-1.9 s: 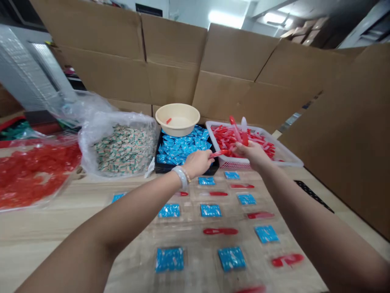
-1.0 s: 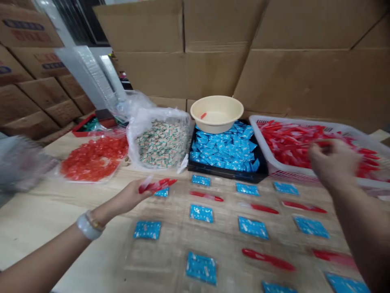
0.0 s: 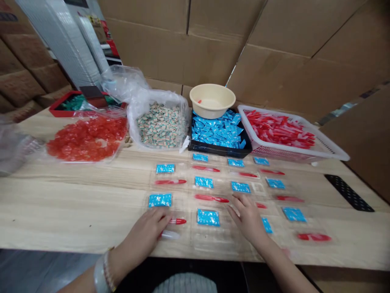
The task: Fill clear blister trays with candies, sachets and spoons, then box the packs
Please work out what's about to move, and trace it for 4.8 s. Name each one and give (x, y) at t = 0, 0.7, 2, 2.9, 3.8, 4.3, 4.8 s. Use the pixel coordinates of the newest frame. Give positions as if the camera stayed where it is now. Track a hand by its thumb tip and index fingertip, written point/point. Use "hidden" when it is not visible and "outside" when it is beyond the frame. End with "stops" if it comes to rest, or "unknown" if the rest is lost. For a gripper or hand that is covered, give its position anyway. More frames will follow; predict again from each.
left hand: (163, 225)/(177, 218) (174, 227)/(174, 201) (149, 153)/(152, 152) (148, 152)/(150, 154) (150, 144)/(153, 146) (156, 146)/(159, 146) (157, 146)/(159, 147)
right hand: (229, 206)/(225, 198) (235, 247)/(233, 249) (170, 150)/(169, 153) (180, 154)/(180, 157) (165, 145)/(163, 144) (165, 146)/(164, 148) (164, 146)/(163, 149)

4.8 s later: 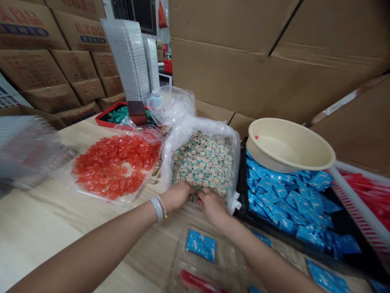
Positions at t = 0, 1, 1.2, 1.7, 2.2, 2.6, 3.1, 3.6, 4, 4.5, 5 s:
left hand: (192, 197)/(193, 200) (195, 196)/(196, 198) (195, 193)/(196, 193) (197, 201)/(199, 200) (195, 189)/(195, 192) (195, 188)/(199, 186) (190, 192)/(193, 191) (195, 194)/(198, 195) (190, 185)/(192, 186) (194, 192)/(198, 191) unknown
right hand: (201, 200)/(198, 201) (205, 202)/(201, 204) (205, 201)/(201, 204) (205, 208)/(200, 205) (211, 196)/(205, 196) (209, 187)/(201, 184) (214, 199)/(208, 199) (215, 212)/(206, 210) (208, 199)/(200, 197) (208, 205)/(203, 201) (207, 206)/(201, 200)

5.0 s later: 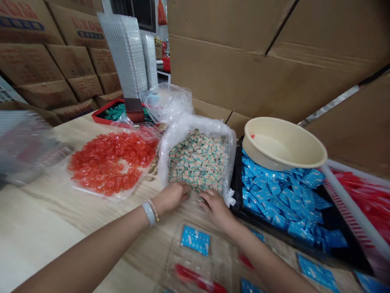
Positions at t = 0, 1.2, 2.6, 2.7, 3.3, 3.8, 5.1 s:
small beige and green sachet: hidden (243, 254) (223, 242) stops
right hand: (202, 203)/(196, 197) (262, 275)/(260, 271) outside outside outside outside (189, 185)/(186, 180)

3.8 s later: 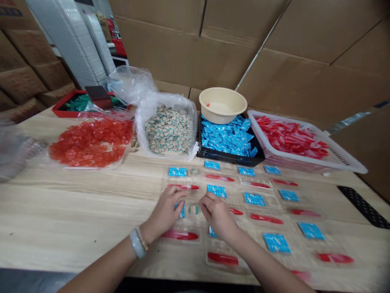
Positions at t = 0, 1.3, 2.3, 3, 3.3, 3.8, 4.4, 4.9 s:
left hand: (184, 201)/(190, 197) (158, 146)/(159, 147) (166, 146)/(169, 146) (165, 150)/(165, 152) (168, 151)/(166, 151) (167, 151)/(166, 152) (168, 150)/(168, 152) (170, 151)/(172, 150)
right hand: (202, 204)/(199, 210) (165, 146)/(163, 144) (171, 149)/(169, 150) (177, 147)/(175, 148) (176, 151)/(173, 152) (177, 154)/(173, 154) (180, 148)/(178, 150) (183, 146)/(179, 147)

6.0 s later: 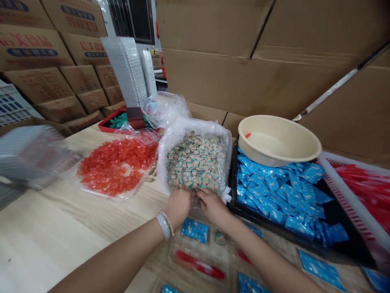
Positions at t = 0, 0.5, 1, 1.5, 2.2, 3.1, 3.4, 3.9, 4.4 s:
left hand: (186, 194)/(188, 198) (188, 184)/(189, 186) (188, 191)/(190, 191) unknown

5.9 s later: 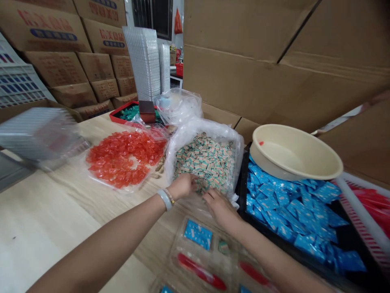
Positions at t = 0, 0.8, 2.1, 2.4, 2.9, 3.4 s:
left hand: (195, 187)/(197, 187) (196, 191)/(199, 191) (196, 193)/(197, 194) (194, 192)/(195, 194) (192, 198)/(195, 200) (195, 198)/(198, 199)

